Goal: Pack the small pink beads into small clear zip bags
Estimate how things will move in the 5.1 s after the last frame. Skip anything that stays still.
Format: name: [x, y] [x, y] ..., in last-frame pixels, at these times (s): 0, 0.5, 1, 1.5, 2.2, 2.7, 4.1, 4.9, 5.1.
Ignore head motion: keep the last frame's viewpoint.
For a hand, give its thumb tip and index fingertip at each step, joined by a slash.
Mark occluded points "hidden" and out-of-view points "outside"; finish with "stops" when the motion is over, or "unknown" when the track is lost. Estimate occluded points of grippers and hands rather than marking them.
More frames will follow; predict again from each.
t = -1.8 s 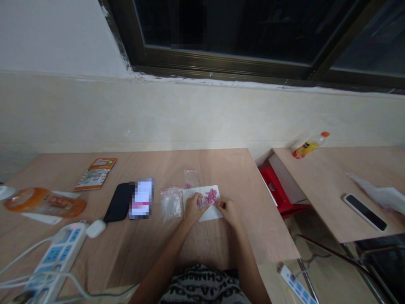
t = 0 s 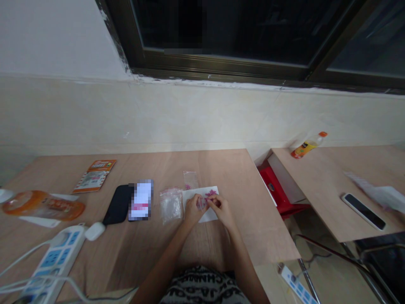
small clear zip bag: [202, 203] [201, 204] [202, 204] [204, 208] [205, 208] [205, 209] [198, 207] [189, 180] [189, 179]
left hand: [208, 204]/[203, 203] [203, 205]/[202, 202] [202, 204]/[201, 201] [198, 203]/[199, 209] [199, 202]/[199, 205] [202, 204]/[202, 207] [199, 197]/[199, 199] [195, 172]/[191, 174] [194, 172]/[191, 171]
right hand: [208, 200]/[207, 201] [202, 205]/[201, 205] [210, 201]/[206, 201] [213, 203]/[211, 202] [213, 202]/[212, 197] [211, 203]/[209, 195] [202, 209]/[202, 210] [216, 203]/[215, 201] [216, 202]/[215, 201]

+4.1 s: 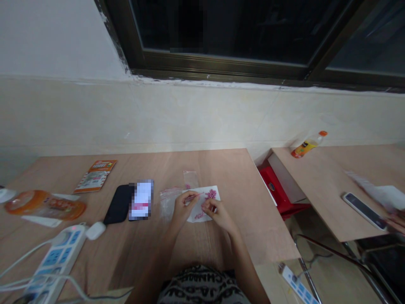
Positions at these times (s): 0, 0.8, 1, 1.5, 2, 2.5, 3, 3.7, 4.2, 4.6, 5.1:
small clear zip bag: [198, 207] [189, 179] stops
small clear zip bag: hidden hidden hidden hidden [176, 197] [178, 198] [198, 204] stops
left hand: [199, 197]/[199, 198] [195, 172]/[191, 174] [194, 172]/[191, 171] [178, 185]/[171, 177] [180, 198]/[171, 189] [181, 202]/[175, 186] [201, 210]/[198, 191] stops
right hand: [202, 208]/[202, 210] [216, 202]/[215, 201] [216, 202]/[215, 201] [216, 201]/[216, 201] [217, 200]/[217, 201] [217, 200]/[217, 200] [207, 201]/[206, 202] [216, 201]/[215, 200] [214, 199]/[214, 199] stops

